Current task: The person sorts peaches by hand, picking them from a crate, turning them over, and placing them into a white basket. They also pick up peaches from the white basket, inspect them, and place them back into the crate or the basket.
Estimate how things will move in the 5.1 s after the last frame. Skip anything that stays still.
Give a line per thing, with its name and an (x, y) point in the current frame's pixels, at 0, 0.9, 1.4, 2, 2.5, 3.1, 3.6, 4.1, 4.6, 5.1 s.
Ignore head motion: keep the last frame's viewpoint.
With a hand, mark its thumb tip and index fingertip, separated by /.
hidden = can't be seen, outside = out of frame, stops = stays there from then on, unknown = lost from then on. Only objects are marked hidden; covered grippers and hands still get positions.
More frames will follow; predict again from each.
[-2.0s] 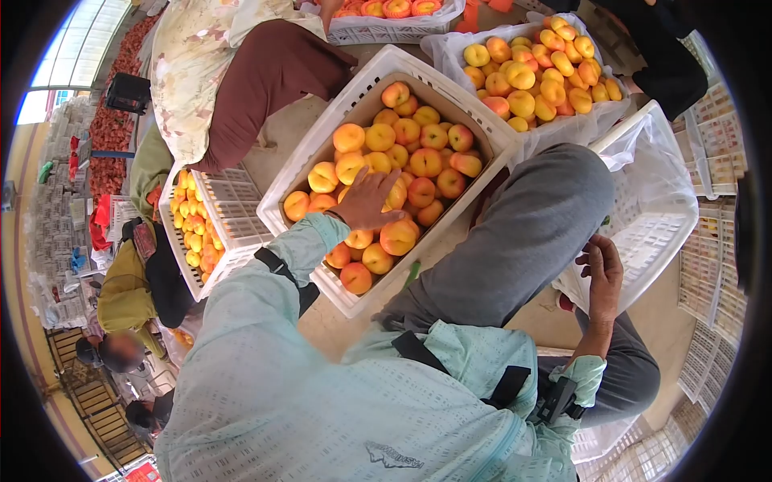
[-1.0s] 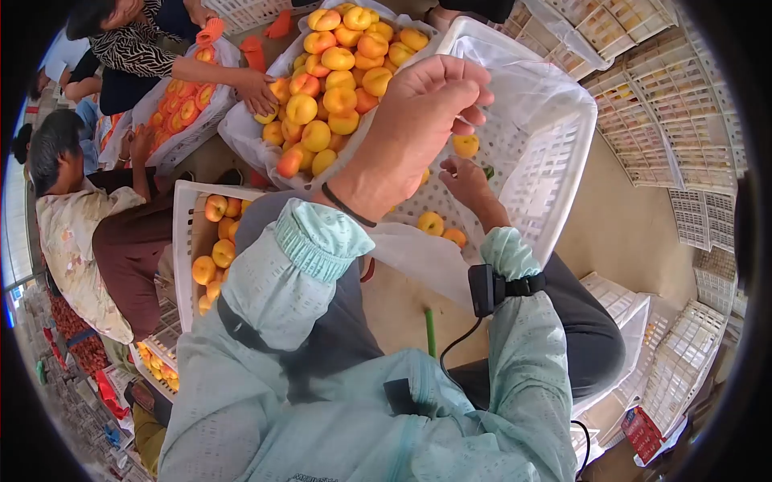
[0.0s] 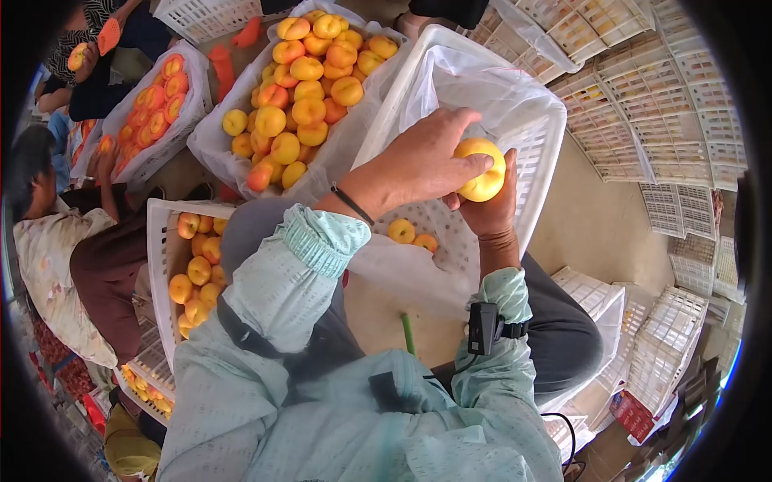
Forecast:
yellow peach: (480, 169) (436, 130) (448, 121) (449, 107) (461, 127) (460, 112) (424, 237) (412, 377) (410, 384) (377, 356)
yellow-orange peach: hidden hidden (513, 112) (409, 67) (418, 65) (412, 95) (440, 342) (391, 440) (365, 445) (325, 436)
orange peach: (402, 231) (402, 231) (402, 231) (402, 231) (426, 224) (491, 203) (478, 290) (364, 413) (210, 345) (243, 420)
left hand: (485, 149)/(474, 124) (406, 63)/(430, 65) (412, 64)/(440, 76) (370, 35)/(415, 42) (402, 18)/(428, 44) (369, 57)/(437, 71) (443, 364)/(415, 315) (351, 441)/(344, 409) (214, 353)/(205, 326) (230, 402)/(250, 392)
right hand: (518, 150)/(456, 149) (426, 154)/(440, 146) (522, 138)/(516, 93) (421, 199)/(421, 186) (398, 220)/(396, 202) (525, 218)/(484, 174) (512, 311)/(473, 272) (396, 409)/(359, 390) (371, 418)/(335, 410) (342, 395)/(290, 390)

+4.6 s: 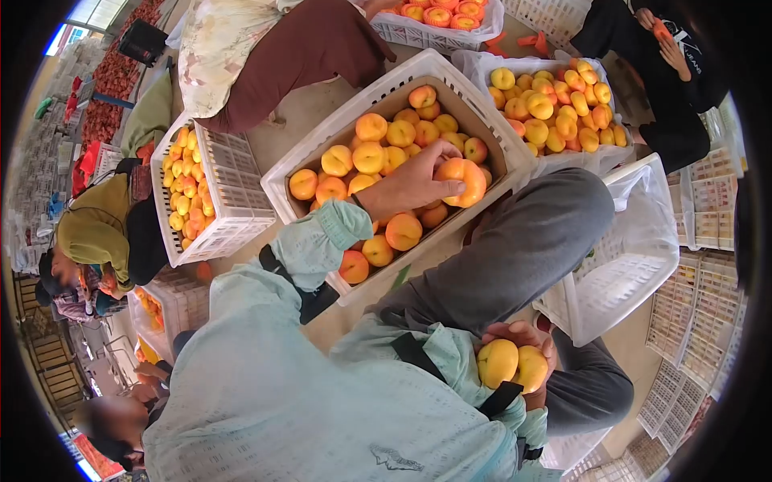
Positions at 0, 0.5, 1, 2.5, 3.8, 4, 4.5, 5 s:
yellow peach: (497, 363) (518, 307) (493, 266) (537, 222) hidden hidden hidden hidden
yellow-orange peach: (530, 369) (547, 330) (528, 315) hidden hidden hidden hidden hidden
orange peach: (461, 182) (431, 271) (434, 297) (455, 272) (443, 205) (438, 207) (433, 213) (450, 200)
left hand: (467, 190)/(465, 166) (457, 241)/(467, 251) (481, 277)/(488, 263) (509, 243)/(516, 237) (443, 208)/(454, 195) (439, 209)/(453, 202) (434, 208)/(443, 205) (450, 194)/(463, 190)
right hand: (554, 342)/(511, 325) (586, 295)/(540, 270) (563, 295)/(522, 265) (559, 214)/(547, 196) (581, 258)/(575, 249) stops

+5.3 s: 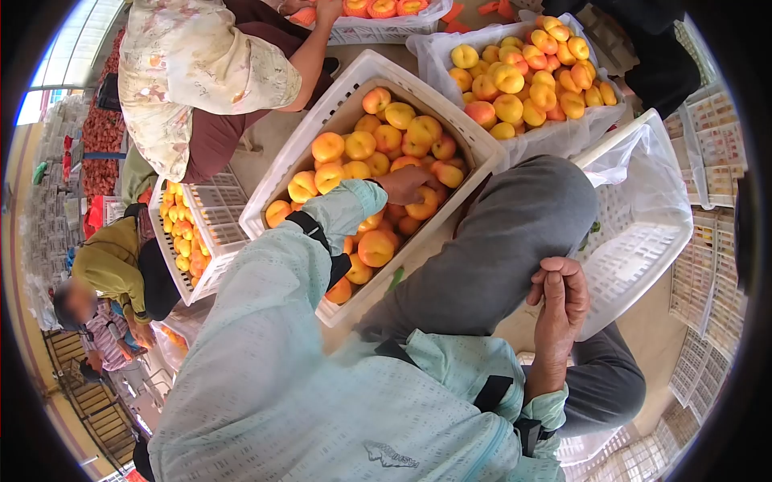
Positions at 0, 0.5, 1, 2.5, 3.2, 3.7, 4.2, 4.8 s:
red-blushed yellow peach: hidden (586, 257) hidden (348, 208) (400, 217) (417, 180) (384, 198) hidden
large yellow-orange peach: hidden hidden hidden hidden (316, 218) (358, 211) (295, 206) (322, 214)
left hand: (420, 201)/(435, 188) (464, 91)/(472, 86) (676, 216)/(676, 221) (317, 221)/(324, 205) (336, 224)/(353, 208) (358, 224)/(367, 197) (311, 222)/(287, 184) (336, 229)/(315, 191)
right hand: (554, 270)/(545, 264) (641, 229)/(637, 221) (548, 263)/(551, 254) (604, 357)/(600, 326) (352, 228)/(355, 208) (385, 184)/(395, 168) (365, 194)/(374, 193) (374, 208)/(393, 206)

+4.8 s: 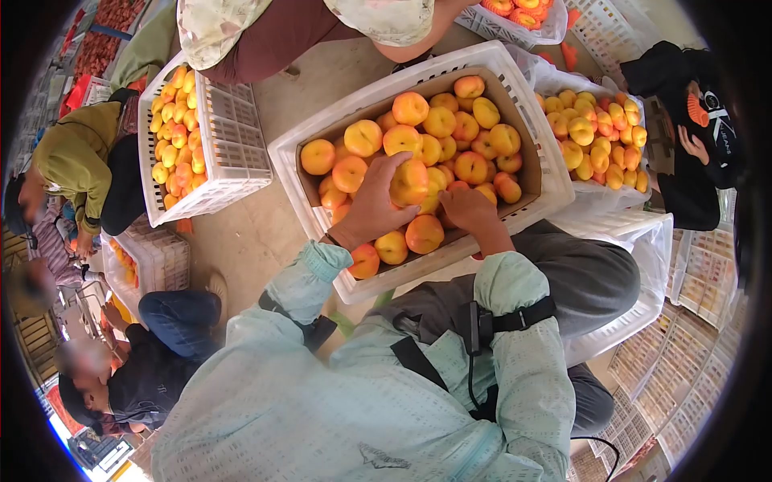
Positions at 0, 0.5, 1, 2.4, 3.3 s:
large yellow-orange peach: (409, 183) (482, 164) (501, 168) (490, 168) hidden
left hand: (418, 207)/(413, 155) (482, 181)/(487, 143) (499, 187)/(506, 152) (504, 112)/(488, 119) (517, 168)/(486, 134)
right hand: (442, 194)/(453, 197) (652, 319)/(655, 301) (600, 428)/(606, 422) stops

